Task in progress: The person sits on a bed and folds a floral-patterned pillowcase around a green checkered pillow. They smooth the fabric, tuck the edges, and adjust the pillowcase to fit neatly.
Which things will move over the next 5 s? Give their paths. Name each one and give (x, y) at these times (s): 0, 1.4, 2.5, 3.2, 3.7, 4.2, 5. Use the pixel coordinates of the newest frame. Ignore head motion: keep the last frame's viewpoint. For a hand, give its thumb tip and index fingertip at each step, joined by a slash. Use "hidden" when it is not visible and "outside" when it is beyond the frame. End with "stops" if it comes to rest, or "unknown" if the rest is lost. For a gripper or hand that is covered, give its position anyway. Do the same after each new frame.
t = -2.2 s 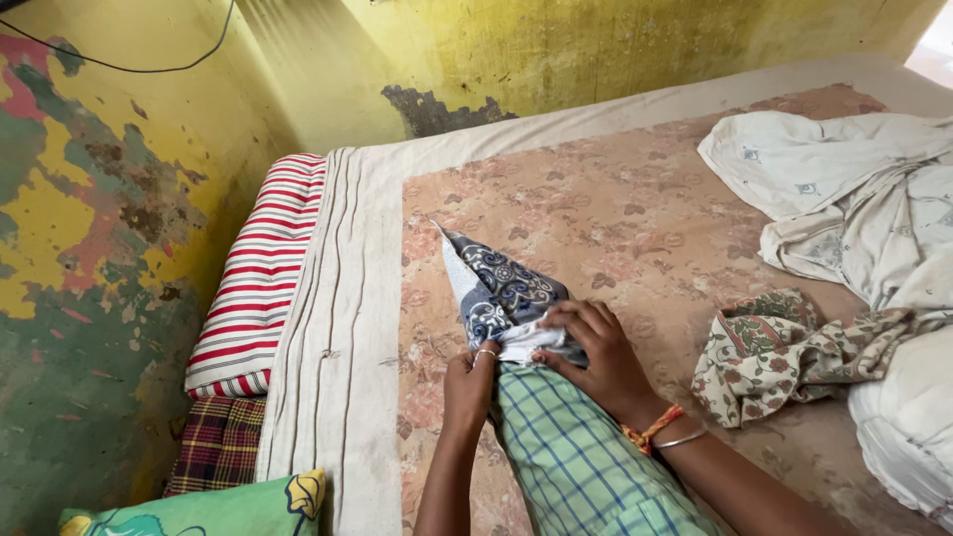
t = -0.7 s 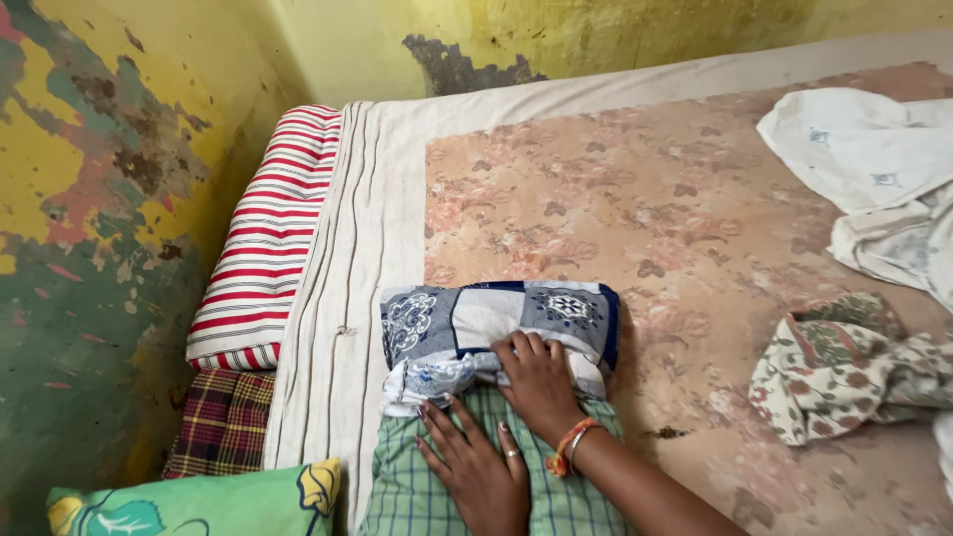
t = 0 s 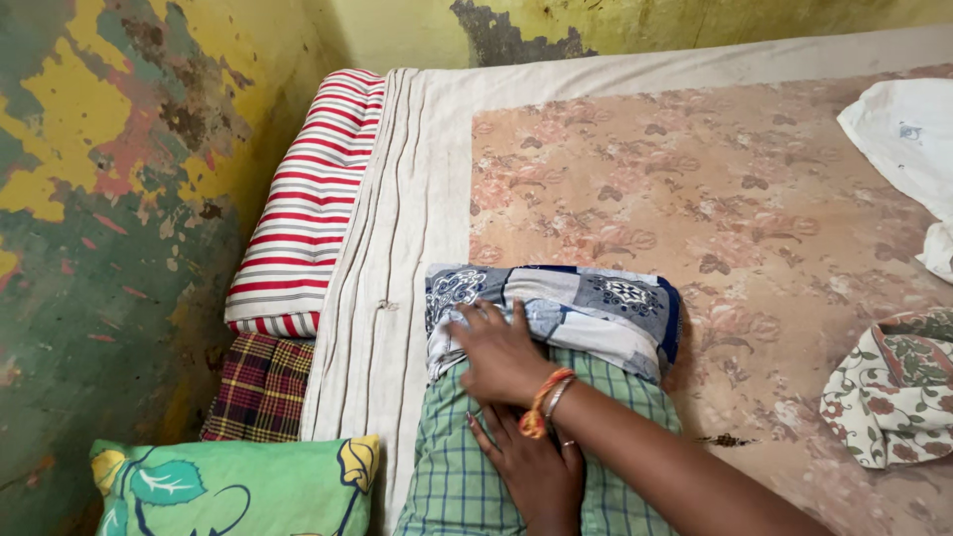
green checkered pillow: (536, 454) (543, 433) hidden (544, 461) (536, 462) (532, 462) (538, 472)
right hand: (481, 367)/(457, 313) (584, 321)/(590, 275) (649, 341)/(652, 314) (643, 355)/(658, 326) (650, 341)/(639, 327) (647, 348)/(645, 328) (655, 348)/(654, 319)

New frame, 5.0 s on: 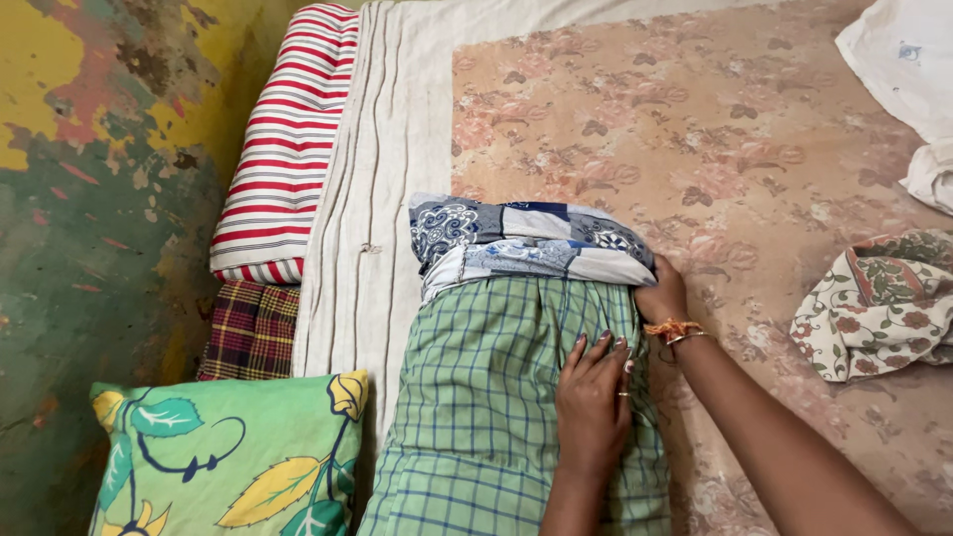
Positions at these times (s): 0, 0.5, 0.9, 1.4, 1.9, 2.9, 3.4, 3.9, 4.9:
green checkered pillow: (520, 402) (516, 398) (516, 410) (521, 401) (523, 378) (529, 375) (529, 358) (533, 386) (532, 361)
blue and white patchwork pillowcase: (532, 243) (531, 244) (532, 246) (531, 243) (529, 231) (535, 230) (549, 230) (542, 230) (541, 217)
left hand: (620, 366)/(624, 349) (620, 365)/(624, 351) (611, 377)/(615, 361) (630, 374)/(629, 349) (571, 321)/(536, 275) (447, 323)/(442, 315) (441, 319)/(439, 307) (439, 321)/(434, 305) (436, 317)/(428, 303)
right hand: (640, 286)/(640, 258) (644, 303)/(651, 266) (639, 298)/(636, 274) (650, 297)/(652, 254) (577, 245)/(588, 228) (440, 270)/(452, 220) (441, 243)/(442, 216) (467, 260)/(470, 222) (560, 222)/(570, 209)

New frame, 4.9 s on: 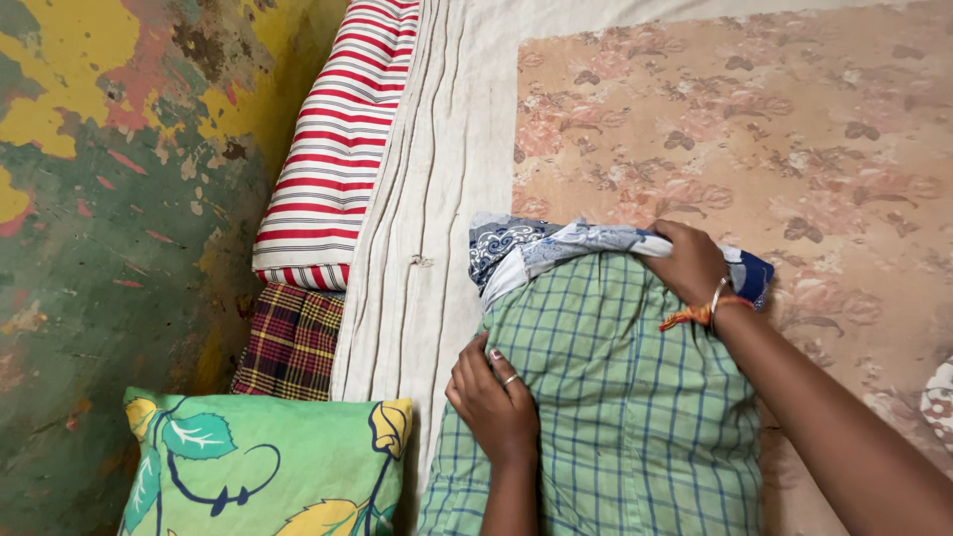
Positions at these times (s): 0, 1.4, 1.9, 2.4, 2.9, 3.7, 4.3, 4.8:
green checkered pillow: (603, 417) (599, 426) (597, 425) (587, 453) (592, 522) (617, 478) (622, 434) (612, 439)
blue and white patchwork pillowcase: (614, 243) (600, 254) (595, 246) (589, 249) (639, 290) (632, 266) (634, 253) (620, 250)
left hand: (496, 355)/(487, 336) (492, 355)/(484, 337) (490, 353)/(482, 336) (506, 372)/(497, 365) (563, 454)/(554, 423) (542, 419)/(534, 392) (533, 404)/(511, 367) (529, 397)/(507, 362)
right hand: (636, 251)/(647, 237) (720, 321)/(730, 285) (717, 309)/(720, 282) (710, 305)/(717, 257) (523, 370)/(517, 305) (506, 311)/(504, 260) (504, 277)/(529, 238) (569, 275)/(593, 233)

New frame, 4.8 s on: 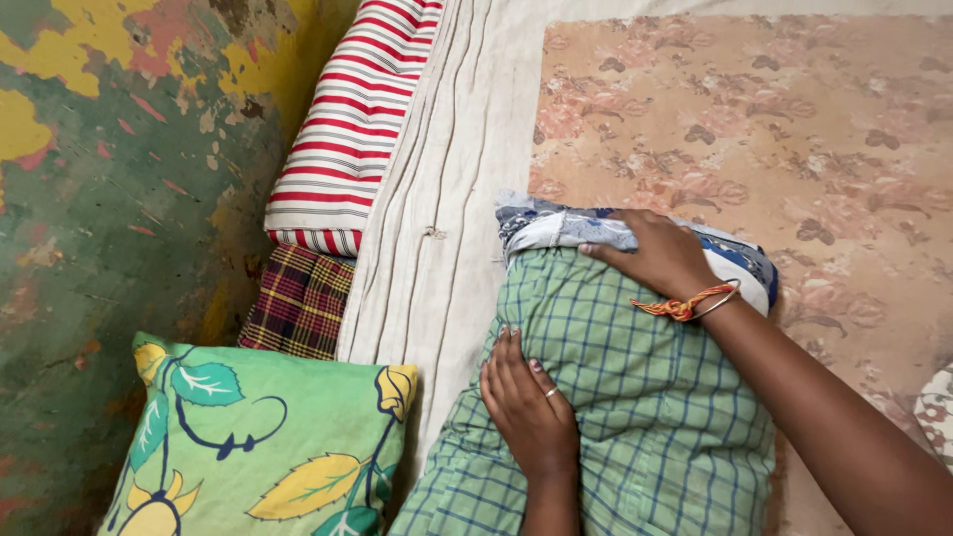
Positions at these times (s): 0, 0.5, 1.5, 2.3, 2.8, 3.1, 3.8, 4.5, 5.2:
green checkered pillow: (610, 412) (606, 397) (611, 402) (607, 404) (609, 405) (611, 403) (612, 389) (618, 384) (616, 382)
blue and white patchwork pillowcase: (633, 234) (630, 221) (617, 222) (614, 223) (612, 220) (629, 222) (635, 224) (640, 224) (643, 219)
right hand: (580, 254)/(607, 217) (589, 220)/(623, 222) (713, 250)/(725, 256) (731, 268)/(724, 269) (719, 260)/(726, 230) (623, 236)/(635, 209) (552, 242)/(529, 219) (520, 265)/(525, 224) (514, 230)/(521, 225)

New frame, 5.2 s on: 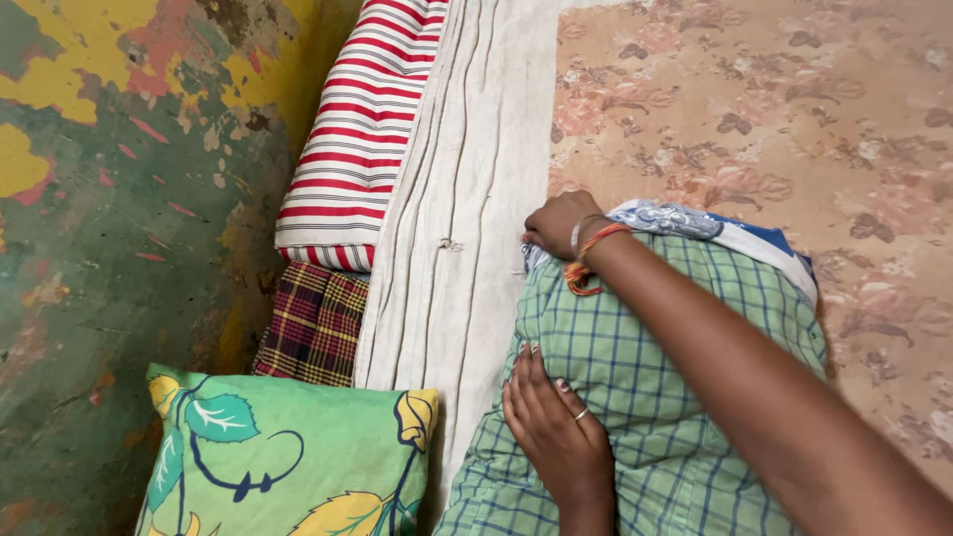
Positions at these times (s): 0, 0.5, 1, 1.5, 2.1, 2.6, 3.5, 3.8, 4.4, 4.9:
blue and white patchwork pillowcase: (670, 225) (668, 226) (679, 226) (632, 222) (675, 225) (668, 221) (699, 208) (702, 215) (723, 233) (794, 203)
right hand: (532, 240)/(539, 234) (537, 259)/(534, 238) (539, 235)/(541, 231) (596, 239)/(603, 215) (820, 252)/(782, 254) (795, 222)/(788, 230) (639, 191)/(653, 157) (628, 226)/(632, 211) (750, 203)/(733, 221) (906, 155)/(874, 143)

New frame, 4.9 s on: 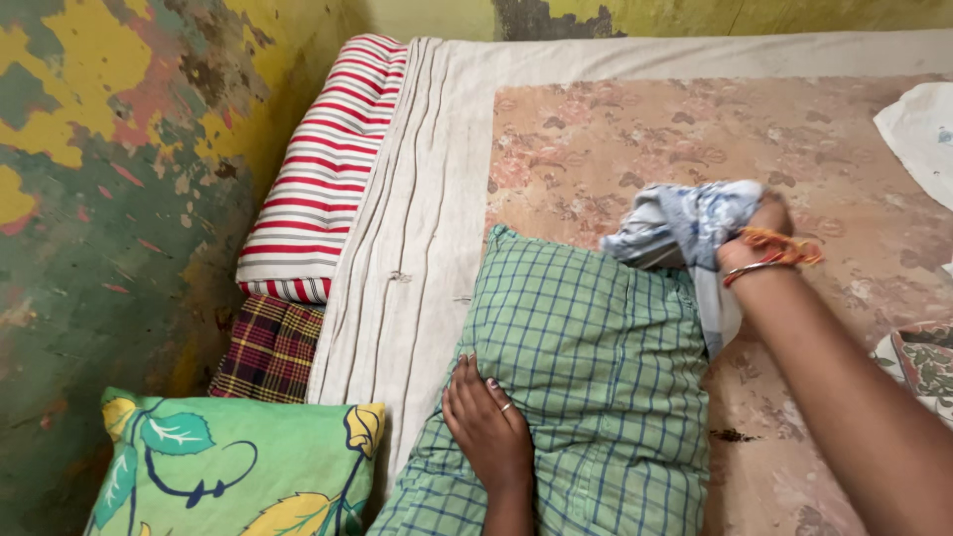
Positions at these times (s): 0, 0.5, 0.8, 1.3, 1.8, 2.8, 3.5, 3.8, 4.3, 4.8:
green checkered pillow: (566, 409) (566, 409) (565, 406) (565, 406) (565, 406) (565, 406) (563, 439) (677, 429) (674, 417) (663, 450)
blue and white patchwork pillowcase: (688, 231) (801, 139) (821, 117) (768, 233) (802, 246) (861, 261) stops
left hand: (489, 383)/(471, 357) (490, 386)/(470, 360) (488, 384)/(468, 359) (487, 379)/(467, 353) (487, 379)/(468, 353) (485, 378)/(465, 352) (484, 385)/(452, 379) (518, 372)/(514, 387) (591, 393)/(544, 380) (541, 455)/(511, 437)
right hand: (760, 192)/(738, 183) (887, 66)/(881, 71) (765, 165)/(776, 174) (657, 285)/(659, 270) (799, 300)/(760, 270) (711, 304)/(716, 294) (654, 388)/(676, 376) (758, 316)/(765, 304) (751, 386)/(777, 358) outside/(813, 455)

